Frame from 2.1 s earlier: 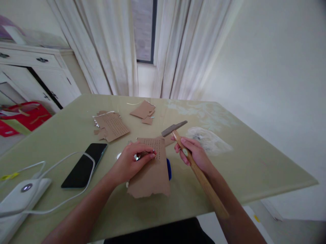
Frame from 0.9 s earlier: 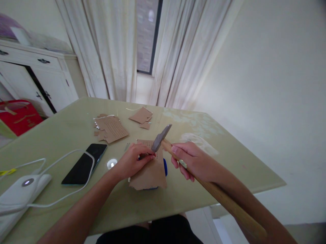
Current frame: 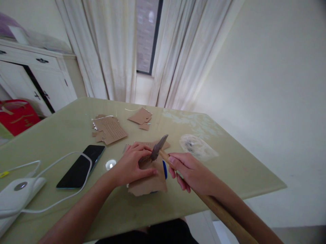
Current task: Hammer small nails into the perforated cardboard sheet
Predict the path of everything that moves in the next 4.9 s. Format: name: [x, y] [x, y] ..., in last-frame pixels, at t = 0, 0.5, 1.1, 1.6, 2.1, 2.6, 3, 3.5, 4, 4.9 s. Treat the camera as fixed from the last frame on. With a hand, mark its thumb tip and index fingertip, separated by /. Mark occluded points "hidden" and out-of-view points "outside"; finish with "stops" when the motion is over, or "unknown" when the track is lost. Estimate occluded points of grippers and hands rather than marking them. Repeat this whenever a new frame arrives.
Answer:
wooden-handled hammer: [188, 182] [188, 184] [180, 162] [173, 152] [176, 154] [179, 155] [176, 155] [175, 155] [175, 159] [177, 165]
perforated cardboard sheet: [148, 169] [149, 169] [149, 165] [149, 165] [149, 165] [149, 165] [150, 164] [153, 164] stops
small metal nail: hidden hidden hidden hidden hidden hidden hidden hidden [128, 149] [157, 151]
left hand: [156, 172]/[155, 158] [157, 170]/[155, 156] outside/[232, 243] [197, 203]/[201, 187] [209, 204]/[204, 183] [161, 222]/[166, 225] [144, 186]/[134, 173] [123, 149]/[121, 151] [126, 147]/[125, 151] [154, 149]/[154, 151]
right hand: [169, 157]/[174, 175] [168, 160]/[172, 177] [189, 141]/[188, 147] [182, 135]/[180, 139] [183, 135]/[181, 139] [179, 133]/[180, 136] [172, 135]/[173, 135] [171, 136]/[171, 137] [170, 137]/[169, 136] [168, 141]/[167, 141]

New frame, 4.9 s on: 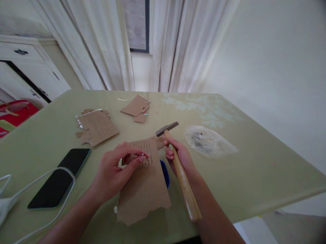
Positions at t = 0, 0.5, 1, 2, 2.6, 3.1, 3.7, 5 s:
wooden-handled hammer: [179, 169] [179, 170] [178, 170] [178, 170] [179, 170] [178, 171] [179, 171] [191, 158]
left hand: [143, 156]/[144, 156] [147, 159]/[147, 160] [146, 159]/[146, 160] [146, 160]/[148, 160] [146, 160]/[148, 161] [146, 160]/[148, 161] [146, 160]/[148, 161] [149, 160]/[151, 160]
right hand: [167, 138]/[166, 138] [165, 139]/[165, 139] [165, 139]/[165, 139] [164, 139]/[164, 139] [164, 139]/[164, 139] [164, 140]/[164, 139] [164, 140]/[164, 139] [176, 158]/[183, 166]

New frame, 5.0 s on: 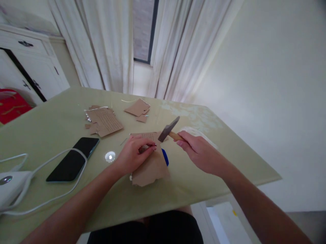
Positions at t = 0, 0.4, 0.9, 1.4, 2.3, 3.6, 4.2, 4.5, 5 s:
wooden-handled hammer: [186, 142] [180, 146] [186, 137] [183, 147] [182, 147] [182, 160] [180, 160] [178, 160] [177, 161]
left hand: [154, 146]/[155, 147] [154, 147]/[155, 148] [155, 147]/[156, 148] [156, 150]/[156, 153] [159, 152]/[157, 141] [153, 148]/[153, 149] [154, 148]/[155, 149] [155, 149]/[157, 151] [155, 149]/[157, 151]
right hand: [176, 141]/[180, 147] [171, 142]/[176, 149] [175, 134]/[180, 143] [173, 144]/[178, 152] [170, 145]/[173, 152] [173, 133]/[167, 137] [172, 134]/[166, 138] [171, 135]/[164, 139] [169, 135]/[162, 140]

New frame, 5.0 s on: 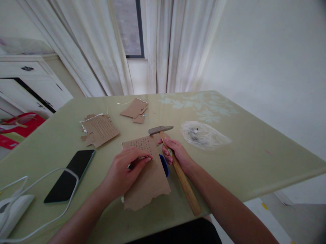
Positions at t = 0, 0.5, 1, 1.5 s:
wooden-handled hammer: [177, 167] [186, 169] [201, 202] [207, 198]
right hand: [163, 138]/[159, 143] [168, 142]/[163, 145] [164, 164]/[179, 188] [163, 158]/[177, 182]

